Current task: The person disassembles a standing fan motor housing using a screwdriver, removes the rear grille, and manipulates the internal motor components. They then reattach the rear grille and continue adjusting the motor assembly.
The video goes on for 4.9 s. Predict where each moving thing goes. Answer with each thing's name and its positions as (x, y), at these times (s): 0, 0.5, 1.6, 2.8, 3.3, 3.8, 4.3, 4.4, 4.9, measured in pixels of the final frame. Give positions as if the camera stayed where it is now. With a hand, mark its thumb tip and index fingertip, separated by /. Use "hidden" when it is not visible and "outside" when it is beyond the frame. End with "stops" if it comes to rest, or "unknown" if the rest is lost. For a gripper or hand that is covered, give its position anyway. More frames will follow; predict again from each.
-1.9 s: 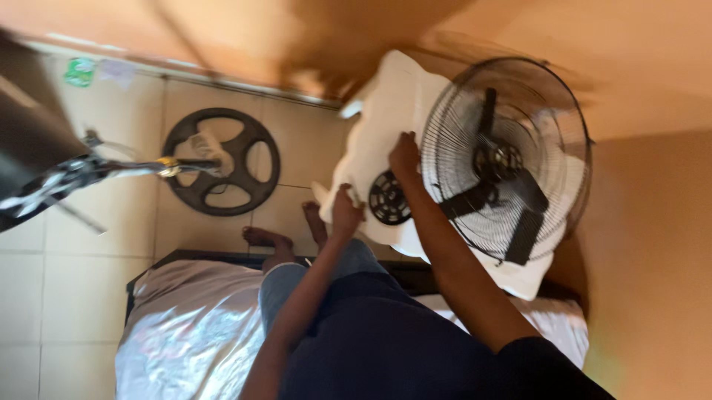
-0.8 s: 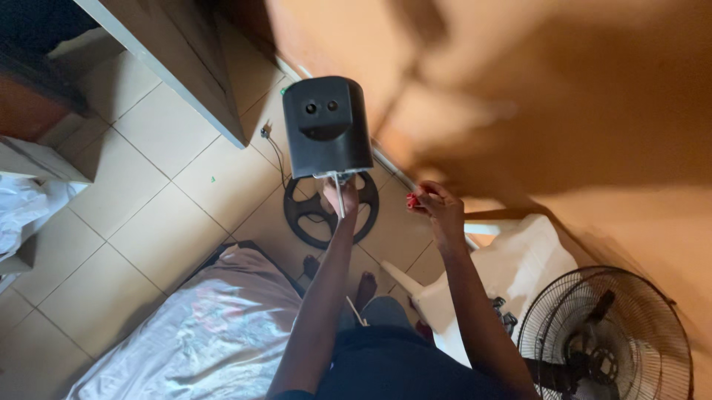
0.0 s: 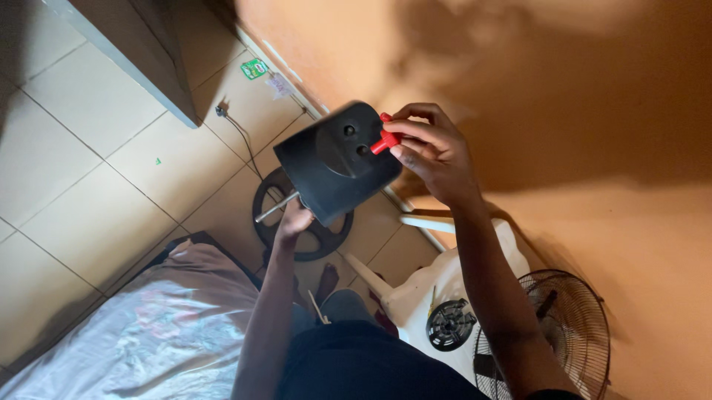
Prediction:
standing fan with black motor housing: (337, 162) (365, 180) (328, 179) (326, 157) (333, 157) (336, 156) (329, 153) (324, 158) (325, 189)
large red knob: (386, 141) (396, 117) (283, 133) (291, 125) (283, 121) (302, 119) (328, 209) stops
small red knob: (385, 118) (395, 87) hidden (318, 118) (335, 118) (351, 118) (365, 118) (366, 139) (388, 214)
left hand: (323, 201)/(324, 194) (330, 210)/(327, 196) (314, 222)/(310, 200) (279, 140)/(293, 118) (302, 134)/(309, 111) (306, 133)/(315, 112) (295, 130)/(301, 113) (304, 137)/(297, 113) (325, 206)/(281, 141)
right hand: (396, 148)/(389, 127) (400, 143)/(390, 126) (334, 136)/(327, 123) (353, 125)/(351, 105) (340, 119)/(328, 101) (344, 121)/(334, 114) (385, 100)/(378, 91) (378, 115)/(372, 108) (356, 158)/(350, 155)

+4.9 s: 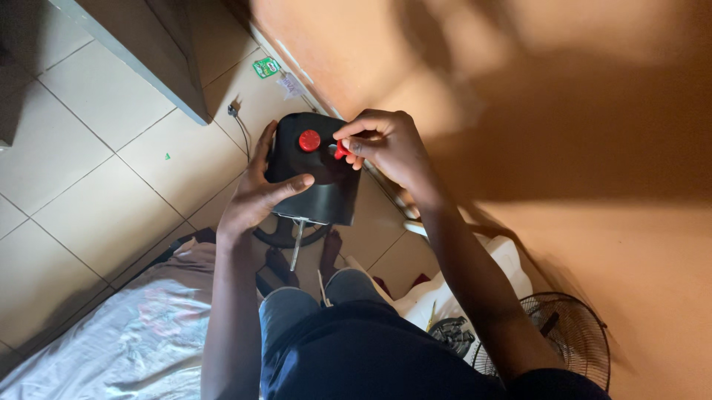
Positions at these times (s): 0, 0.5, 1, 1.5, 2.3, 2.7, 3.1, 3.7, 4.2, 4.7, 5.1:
standing fan with black motor housing: (315, 169) (320, 172) (311, 174) (308, 135) (289, 120) (277, 115) (268, 107) stops
small red knob: (342, 150) (341, 147) (328, 149) (266, 50) stops
round black slotted motor grille: (452, 336) (452, 336) (452, 336) (452, 336) (452, 336) (452, 336) (452, 336) (452, 336) (462, 336) (467, 336) (440, 324)
left hand: (312, 182)/(275, 121) (318, 189)/(277, 124) (307, 175)/(272, 125) (252, 129)/(286, 129) (235, 133)/(284, 131) (209, 136)/(259, 116) (273, 213)/(287, 208) (426, 317)/(417, 304) (428, 317)/(424, 314) (430, 314)/(426, 310) (392, 297)/(386, 265)
right hand: (344, 137)/(339, 134) (343, 140)/(336, 138) (330, 143)/(329, 131) (364, 157)/(350, 145) (346, 127)/(308, 123) (370, 170)/(351, 159) (400, 326)/(396, 312) (436, 352)/(440, 344) (434, 358)/(434, 351) (433, 358)/(431, 350) (437, 330)/(455, 320)

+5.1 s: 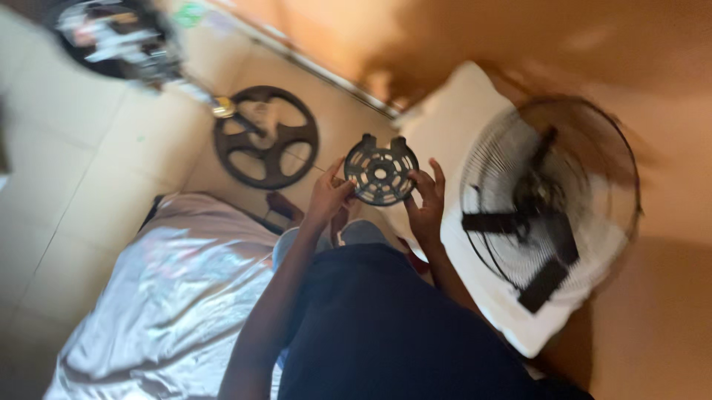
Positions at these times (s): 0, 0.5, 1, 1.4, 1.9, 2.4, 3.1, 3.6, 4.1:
standing fan with black motor housing: (113, 33) (113, 33) (113, 33) (113, 33) (113, 33) (122, 9) (116, 7) (110, 4) (98, 5)
round black slotted motor grille: (380, 172) (219, 149) (121, 72) (100, 78) (95, 54) (108, 39) (107, 40) (95, 38) (76, 38)
left hand: (354, 183)/(343, 159) (218, 169)/(214, 155) (163, 120)/(144, 109) (155, 134)/(134, 117) (137, 107)/(115, 90) (136, 87)/(106, 70) (160, 90)/(86, 55) (152, 86)/(118, 67) (147, 86)/(142, 84)
right hand: (403, 194)/(413, 174) (284, 147)/(287, 129) (205, 62)/(208, 33) (206, 77)/(204, 50) (187, 57)/(185, 32) (196, 35)/(200, 21) (198, 47)/outside (156, 27)/outside (136, 22)/outside

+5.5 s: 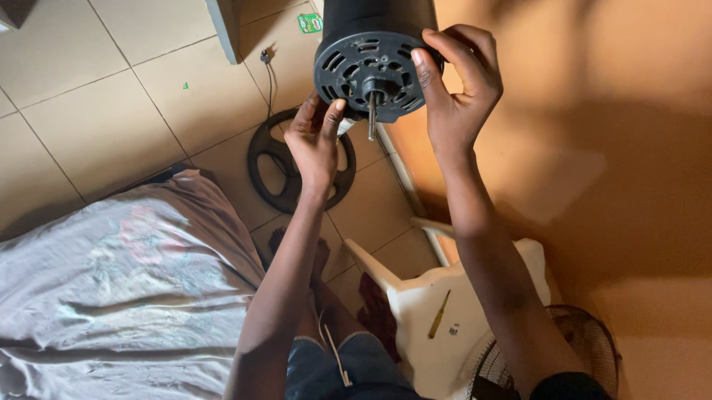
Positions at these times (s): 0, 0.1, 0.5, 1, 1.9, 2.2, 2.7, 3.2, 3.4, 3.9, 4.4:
standing fan with black motor housing: (376, 31) (376, 31) (379, 29) (376, 37) (386, 22) (386, 27) (383, 14) (380, 22) (380, 25) stops
round black slotted motor grille: (376, 77) (375, 78) (378, 71) (377, 73) (386, 69) (384, 75) (375, 66) (363, 83) (365, 84) (370, 104) (381, 89)
left hand: (341, 105)/(331, 86) (341, 106)/(330, 87) (345, 100)/(329, 78) (348, 97)/(314, 65) (356, 97)/(321, 56) (360, 109)/(344, 83) (352, 111)/(340, 94) (345, 123)/(330, 107) (332, 120)/(330, 105) (333, 121)/(332, 105) (353, 124)/(337, 98)
right hand: (414, 54)/(427, 36) (412, 53)/(425, 34) (422, 45)/(435, 30) (414, 52)/(433, 16) (402, 111)/(422, 79) (396, 120)/(417, 87) (397, 119)/(407, 104) (393, 131)/(418, 104) (395, 133)/(416, 108) (414, 129)/(434, 109) (407, 127)/(445, 92)

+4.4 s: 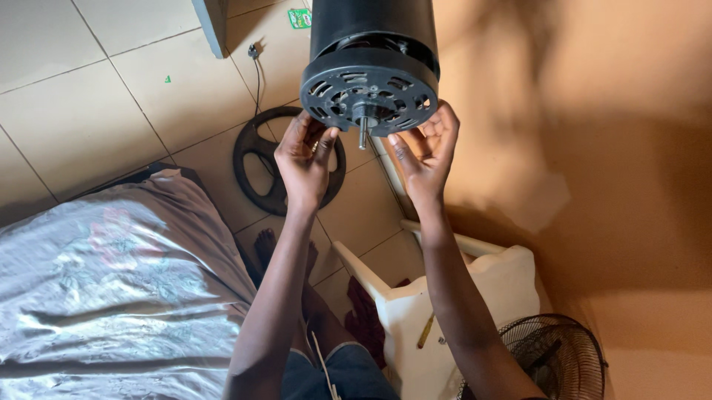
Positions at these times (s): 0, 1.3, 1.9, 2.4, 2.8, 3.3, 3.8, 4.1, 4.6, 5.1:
standing fan with black motor housing: (373, 31) (383, 23) (384, 18) (383, 8) (375, 12) (363, 17) (327, 29) (340, 32) (339, 34) (346, 35)
round black slotted motor grille: (368, 97) (379, 76) (383, 87) (378, 79) (372, 74) (361, 80) (317, 93) (334, 95) (331, 94) (342, 95)
left hand: (337, 131)/(322, 104) (352, 123)/(335, 100) (353, 125)/(334, 105) (348, 118)/(329, 96) (342, 113)/(320, 89) (337, 113)/(318, 97) (313, 143)/(341, 120) (339, 133)/(348, 119) (336, 138)/(354, 117) (351, 135)/(361, 124)
right hand: (393, 137)/(434, 103) (398, 131)/(411, 112) (403, 137)/(412, 116) (400, 131)/(417, 106) (447, 59)/outside (414, 53)/outside (362, 67)/(362, 0) (358, 82)/outside (343, 91)/outside (350, 94)/(380, 4)

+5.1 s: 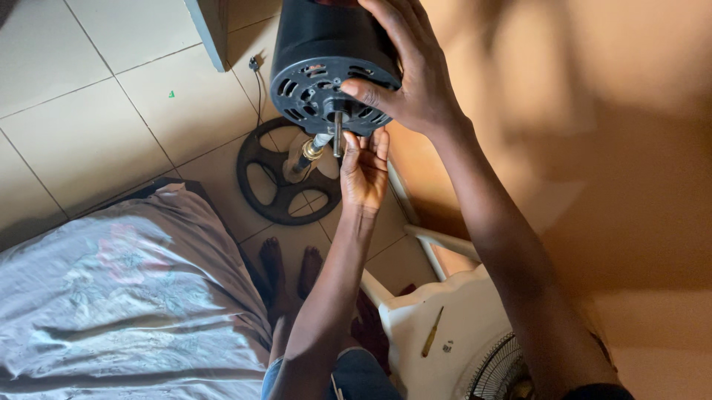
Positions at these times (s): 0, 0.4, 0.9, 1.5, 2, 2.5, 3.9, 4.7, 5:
standing fan with black motor housing: (336, 38) (340, 41) (355, 41) (362, 31) (371, 47) (361, 43) (375, 38) (366, 38) (361, 43)
round black slotted motor grille: (336, 97) (342, 99) (354, 102) (362, 91) (378, 111) (367, 105) (383, 98) (370, 98) (363, 104)
left hand: (348, 137)/(358, 125) (349, 143)/(354, 138) (319, 112)/(288, 81) (353, 138)/(323, 100) (341, 142)/(311, 101) (344, 146)/(323, 113) (349, 140)/(338, 121) (346, 141)/(332, 126) (339, 143)/(323, 124)
right hand: (343, 94)/(367, 4) (345, 83)/(373, 1) (370, 78)/(399, 7) (397, 56)/(419, 6) (397, 125)/(435, 93) (385, 127)/(434, 84) (418, 117)/(449, 79) (391, 84)/(404, 32) (383, 98)/(393, 33)

